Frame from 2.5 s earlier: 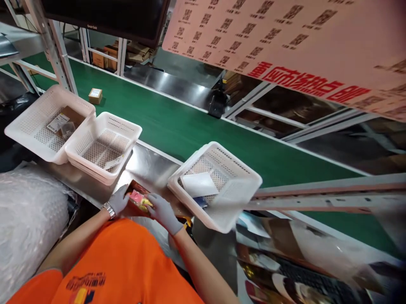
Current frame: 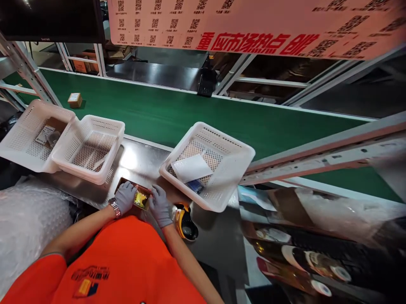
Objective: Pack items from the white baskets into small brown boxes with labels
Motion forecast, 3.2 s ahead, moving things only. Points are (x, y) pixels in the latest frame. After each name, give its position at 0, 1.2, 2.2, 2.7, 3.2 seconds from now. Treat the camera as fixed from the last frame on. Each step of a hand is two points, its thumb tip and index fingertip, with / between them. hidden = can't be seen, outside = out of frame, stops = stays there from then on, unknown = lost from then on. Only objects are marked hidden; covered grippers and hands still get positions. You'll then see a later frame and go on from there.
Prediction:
left hand: (134, 193)/(136, 187) (136, 194)/(138, 191) (130, 201)/(123, 182) (134, 195)/(126, 182) (127, 189)/(127, 185)
right hand: (151, 196)/(147, 191) (150, 197)/(145, 193) (140, 191)/(141, 189) (148, 188)/(143, 191) (166, 206)/(173, 200)

